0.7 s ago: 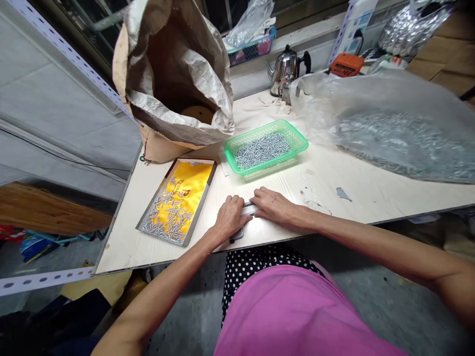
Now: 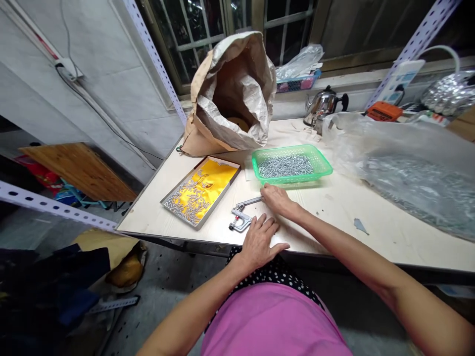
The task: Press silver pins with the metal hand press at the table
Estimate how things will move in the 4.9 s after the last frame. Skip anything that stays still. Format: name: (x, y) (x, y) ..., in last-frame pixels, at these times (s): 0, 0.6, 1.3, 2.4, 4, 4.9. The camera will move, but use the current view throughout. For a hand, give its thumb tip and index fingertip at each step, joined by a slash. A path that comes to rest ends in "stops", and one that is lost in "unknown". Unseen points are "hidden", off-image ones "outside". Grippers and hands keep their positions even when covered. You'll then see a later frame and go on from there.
metal hand press: (243, 216) (235, 227) (250, 218) (253, 211) (231, 202) (231, 202)
left hand: (289, 248)/(281, 226) (287, 244)/(276, 223) (294, 230)/(288, 216) (258, 241)/(272, 254) (251, 267)/(247, 273) (265, 264)/(260, 249)
right hand: (263, 196)/(262, 196) (233, 206)/(228, 207) (279, 209)/(273, 206) (278, 219)/(269, 213) (191, 217)/(181, 212) (183, 217)/(188, 215)

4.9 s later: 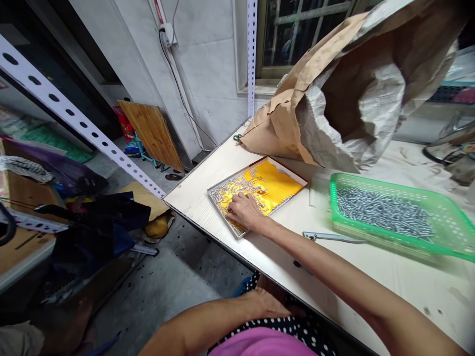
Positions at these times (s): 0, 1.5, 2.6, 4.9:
left hand: (302, 314)/(298, 289) (241, 205)/(237, 205) (237, 202)/(222, 191) (237, 188)/(232, 191)
right hand: (227, 213)/(231, 212) (237, 204)/(244, 212) (253, 197)/(255, 185) (245, 191)/(242, 192)

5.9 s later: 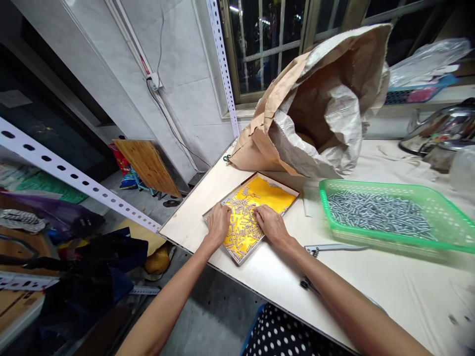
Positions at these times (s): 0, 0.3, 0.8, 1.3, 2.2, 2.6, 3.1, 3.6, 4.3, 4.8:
left hand: (229, 212)/(230, 213) (229, 209)/(230, 211) (236, 210)/(237, 212) (242, 206)/(241, 209) (248, 226)/(241, 228) (232, 217)/(231, 220) (222, 219)/(226, 217) (224, 218)/(227, 217) stops
right hand: (257, 212)/(254, 214) (257, 212)/(254, 214) (257, 212)/(255, 214) (257, 212)/(255, 214) (241, 217)/(242, 222) (241, 218)/(237, 219) (228, 223)/(227, 210) (242, 227)/(242, 226) (234, 247)/(234, 231) (245, 205)/(242, 208)

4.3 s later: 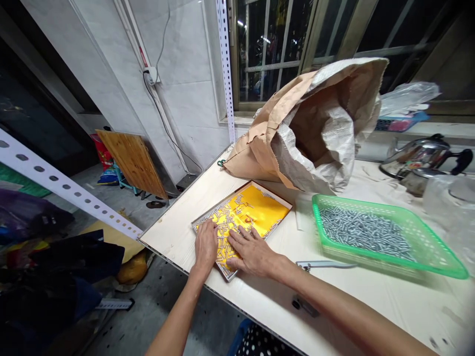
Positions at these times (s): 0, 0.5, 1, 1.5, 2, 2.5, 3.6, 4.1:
left hand: (216, 229)/(218, 228) (217, 229)/(218, 229) (205, 228)/(208, 225) (188, 227)/(190, 225) (190, 226)/(193, 225) (193, 225)/(196, 226) (195, 224)/(198, 224) (226, 235)/(228, 232)
right hand: (225, 262)/(225, 243) (238, 215)/(235, 218) (211, 230)/(214, 218) (206, 242)/(206, 228) (215, 253)/(208, 242) (230, 258)/(224, 244) (249, 239)/(247, 237) (286, 282)/(271, 268)

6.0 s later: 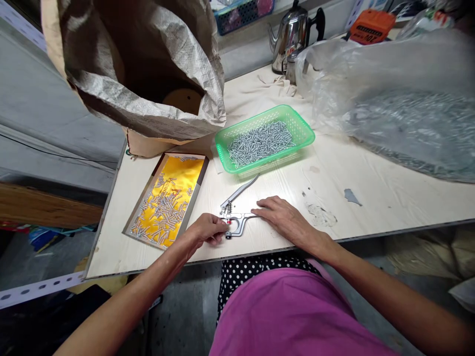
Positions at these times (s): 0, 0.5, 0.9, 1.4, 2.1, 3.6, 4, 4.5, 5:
metal hand press: (237, 216) (238, 217) (236, 217) (236, 220) (237, 228) (249, 221) (230, 212) (225, 221) (221, 236)
silver pin: (228, 225) (229, 229) (229, 230) (230, 233) (230, 245) hidden hidden hidden hidden
left hand: (236, 228)/(224, 233) (235, 230)/(229, 236) (235, 231)/(229, 234) (233, 237)/(228, 242) (235, 245)/(224, 253) (249, 224)/(248, 225) (256, 227)/(255, 209) (272, 241)/(267, 220) (271, 256)/(266, 231)
right hand: (262, 216)/(252, 212) (265, 218)/(251, 211) (266, 217)/(252, 211) (267, 220)/(253, 215) (258, 230)/(239, 197) (255, 224)/(258, 220) (253, 197)/(256, 194) (233, 203)/(230, 202) (208, 225)/(210, 228)

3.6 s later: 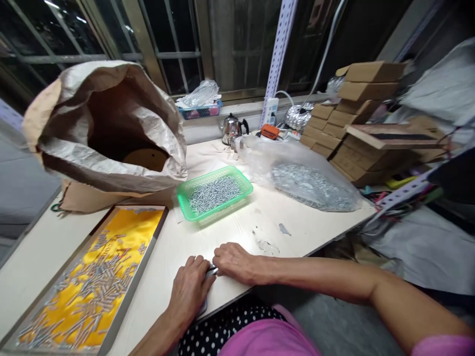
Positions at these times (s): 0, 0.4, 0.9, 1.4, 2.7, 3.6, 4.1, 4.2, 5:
metal hand press: (212, 270) (192, 263) (187, 275) (182, 294) (191, 273) (193, 271) (193, 287) stops
silver pin: hidden hidden hidden hidden (146, 257) (182, 285) (182, 308) stops
left hand: (211, 273)/(211, 275) (218, 275)/(217, 255) (235, 287)/(228, 265) (234, 305)/(228, 277) (145, 263)/(150, 262) (182, 288)/(177, 297) (191, 309)/(178, 321) stops
right hand: (217, 272)/(220, 267) (215, 242)/(217, 240) (195, 252)/(193, 252) (167, 285)/(169, 288) (218, 270)/(216, 277) (222, 269)/(218, 275) (212, 287)/(202, 247) (214, 291)/(200, 248) (215, 290)/(209, 260)

